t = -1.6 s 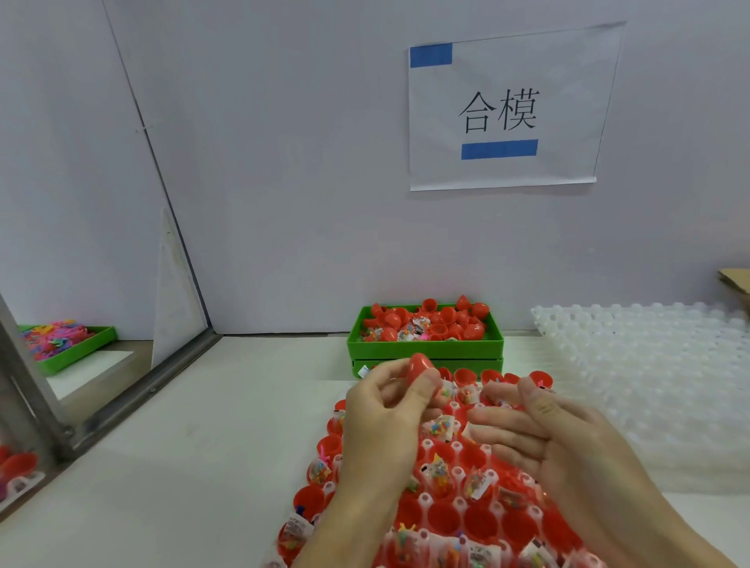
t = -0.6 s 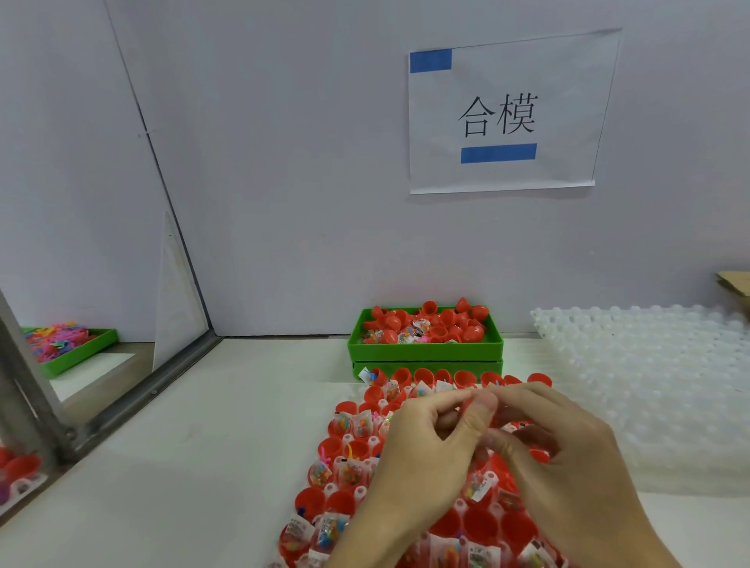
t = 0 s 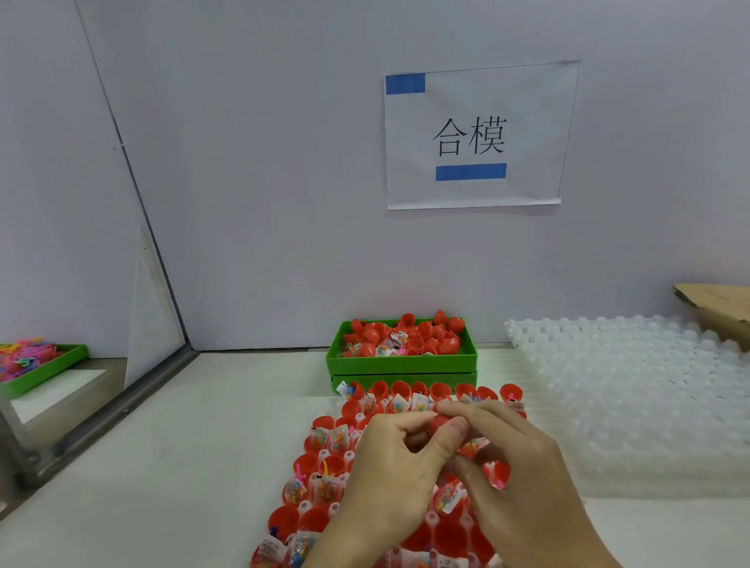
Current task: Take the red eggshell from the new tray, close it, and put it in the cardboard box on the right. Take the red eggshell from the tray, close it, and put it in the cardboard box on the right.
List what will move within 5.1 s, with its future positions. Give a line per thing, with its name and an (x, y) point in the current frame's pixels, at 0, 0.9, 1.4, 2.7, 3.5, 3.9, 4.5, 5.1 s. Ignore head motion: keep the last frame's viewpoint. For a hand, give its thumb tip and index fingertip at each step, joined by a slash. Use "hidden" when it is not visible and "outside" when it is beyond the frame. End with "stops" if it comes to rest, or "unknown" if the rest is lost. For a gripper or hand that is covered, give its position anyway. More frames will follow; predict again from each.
red plastic eggshell: (443, 429) (483, 406) (470, 417) (460, 415) (522, 372) (625, 287) hidden hidden
left hand: (466, 420)/(480, 426) (480, 422)/(473, 370) (487, 429)/(488, 396) (486, 418)/(484, 394) (462, 379)/(481, 393) (526, 395)/(546, 408) (521, 384)/(543, 402) (462, 405)/(486, 417)
right hand: (443, 460)/(428, 405) (485, 418)/(482, 388) (479, 417)/(471, 403) (481, 410)/(467, 401) (518, 376)/(515, 379) (625, 282)/(600, 300) outside/(705, 295) (477, 372)/(456, 379)

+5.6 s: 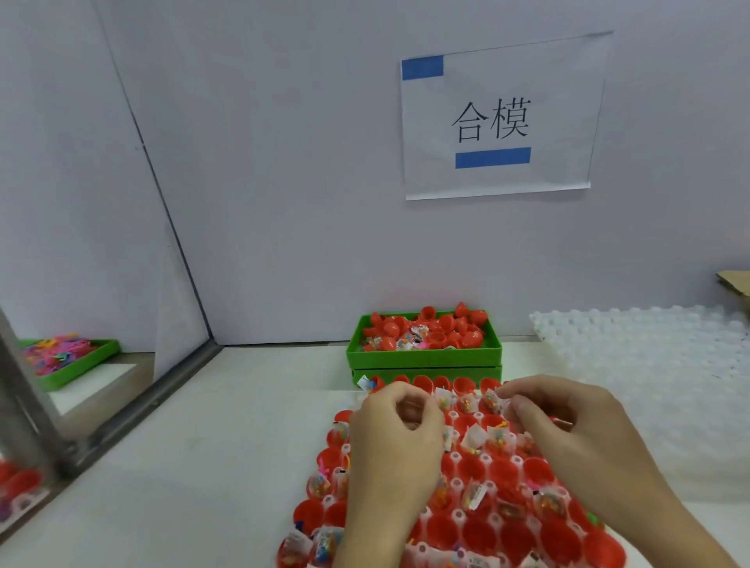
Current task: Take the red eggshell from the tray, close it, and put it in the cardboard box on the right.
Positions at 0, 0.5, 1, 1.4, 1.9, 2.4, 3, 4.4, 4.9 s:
red plastic eggshell: (371, 385) (371, 385) (374, 382) (376, 385) (371, 359) (481, 413) (476, 422) (464, 408) (466, 415)
left hand: (433, 395)/(445, 407) (370, 394)/(352, 388) (394, 390)/(363, 393) (390, 394)/(365, 389) (381, 380)/(366, 377) (490, 427)/(479, 416) (481, 435)/(478, 417) (494, 431)/(465, 393) (494, 438)/(467, 397)
right hand: (510, 403)/(493, 406) (520, 404)/(498, 405) (520, 405)/(499, 406) (518, 409)/(500, 412) (517, 407)/(498, 409) (489, 428)/(486, 370) (484, 419)/(476, 415) (497, 394)/(486, 391) (483, 407)/(471, 397)

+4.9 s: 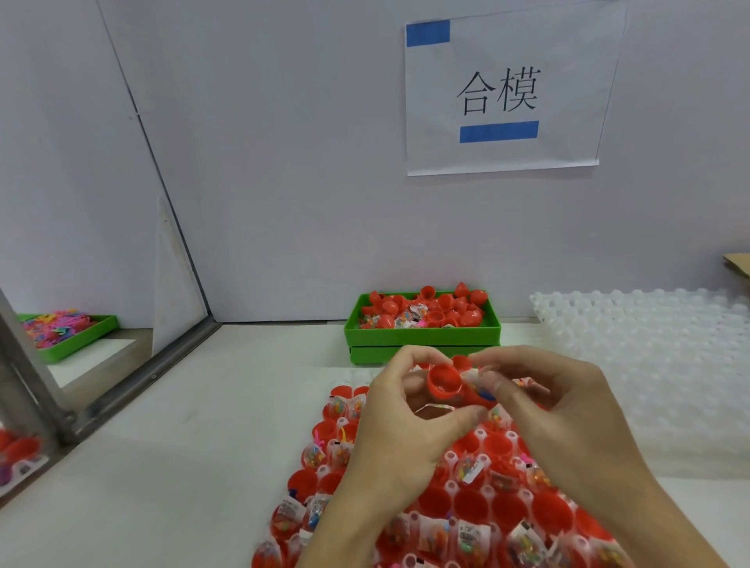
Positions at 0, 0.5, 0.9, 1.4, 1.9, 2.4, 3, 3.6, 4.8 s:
left hand: (490, 410)/(463, 369) (489, 409)/(462, 368) (492, 413)/(462, 372) (495, 420)/(467, 375) (494, 409)/(460, 363) (484, 400)/(452, 360) (459, 393)/(456, 358) (462, 389)/(459, 354) (458, 384)/(455, 355)
right hand: (480, 379)/(468, 368) (491, 381)/(478, 374) (495, 372)/(478, 370) (484, 385)/(478, 395) (513, 358)/(484, 340) (472, 393)/(459, 369) (482, 392)/(491, 371) (487, 396)/(450, 365) (479, 399)/(460, 370)

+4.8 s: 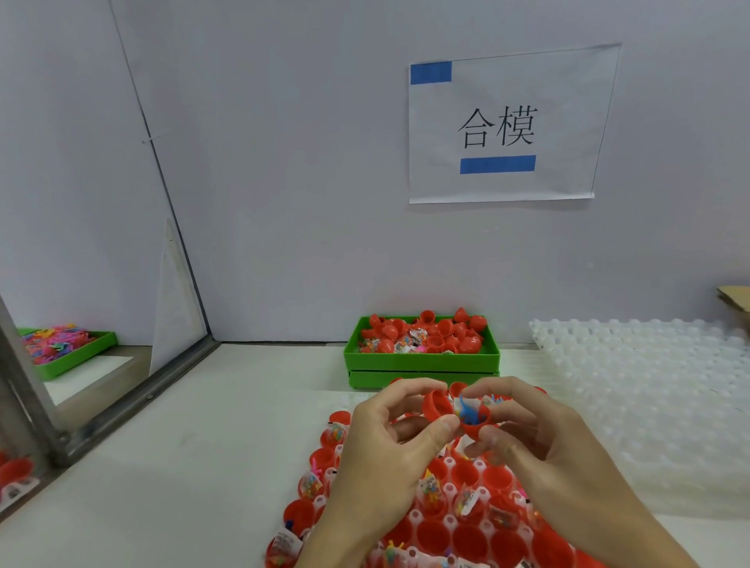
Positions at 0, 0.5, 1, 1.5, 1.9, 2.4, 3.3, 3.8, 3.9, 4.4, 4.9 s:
red plastic eggshell: (457, 411) (455, 418) (458, 422) (459, 427) (462, 428) (464, 423) (465, 428) (462, 428) (463, 426) (470, 418) (471, 415)
left hand: (458, 416)/(455, 386) (463, 423)/(463, 393) (470, 440)/(465, 406) (474, 443)/(472, 416) (476, 445)/(464, 411) (478, 442)/(470, 403) (462, 420)/(482, 414) (463, 419)/(472, 412) (465, 419)/(472, 407) (470, 422)/(474, 391) (476, 426)/(475, 394)
right hand: (479, 431)/(460, 403) (486, 435)/(442, 409) (480, 440)/(459, 410) (474, 438)/(454, 405) (481, 444)/(455, 426) (481, 438)/(457, 405) (468, 445)/(472, 409) (464, 448)/(469, 411) (464, 446)/(465, 415) (471, 442)/(469, 410) (468, 435)/(472, 406)

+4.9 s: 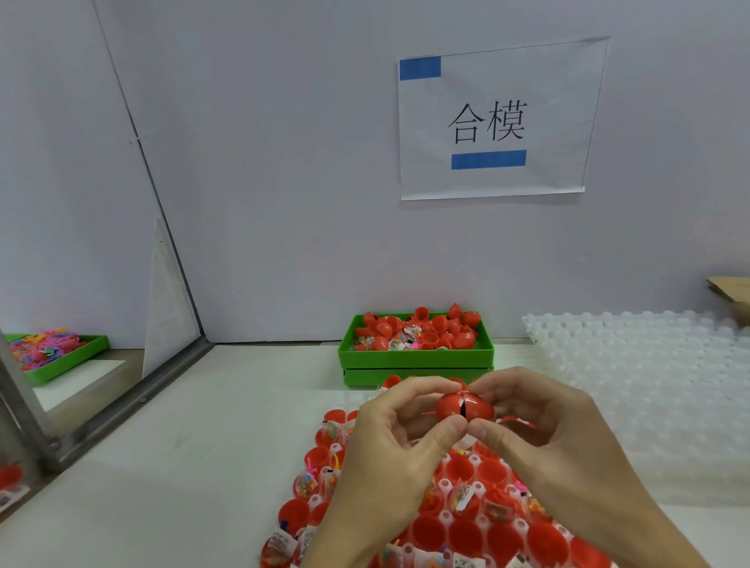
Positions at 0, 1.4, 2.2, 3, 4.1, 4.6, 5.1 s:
left hand: (469, 420)/(468, 389) (483, 431)/(478, 388) (474, 432)/(474, 383) (442, 420)/(468, 388) (504, 448)/(461, 362) (459, 419)/(469, 389) (459, 422)/(469, 386)
right hand: (461, 430)/(465, 401) (475, 437)/(467, 405) (470, 431)/(461, 403) (464, 432)/(456, 407) (461, 422)/(443, 372) (452, 426)/(439, 388) (465, 445)/(449, 387)

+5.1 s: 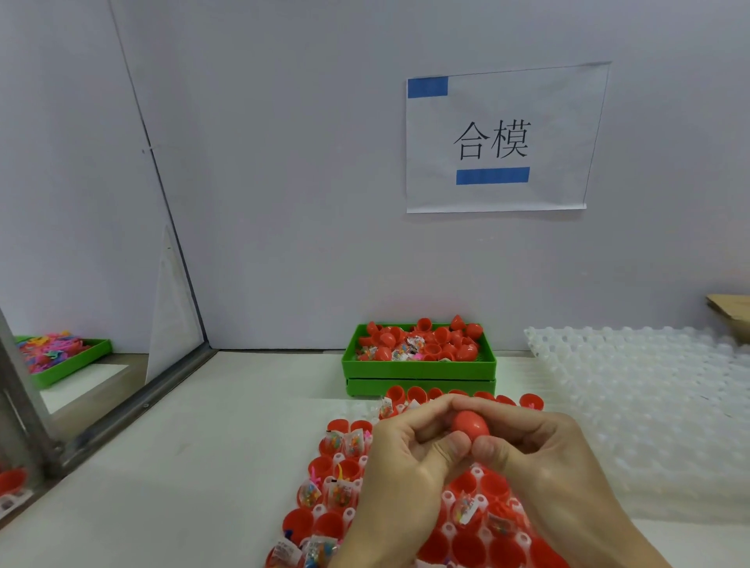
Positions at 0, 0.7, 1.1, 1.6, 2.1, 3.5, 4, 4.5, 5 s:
left hand: (463, 434)/(473, 399) (475, 428)/(471, 412) (485, 454)/(496, 430) (502, 438)/(489, 417) (470, 444)/(489, 439) (470, 426)/(488, 406) (466, 429)/(467, 405) (449, 409)/(503, 428) (470, 415)/(470, 394)
right hand: (471, 458)/(455, 400) (477, 434)/(469, 410) (477, 439)/(472, 428) (484, 422)/(468, 420) (495, 427)/(471, 437) (463, 432)/(437, 408) (455, 446)/(448, 395) (456, 450)/(458, 374) (456, 446)/(439, 414)

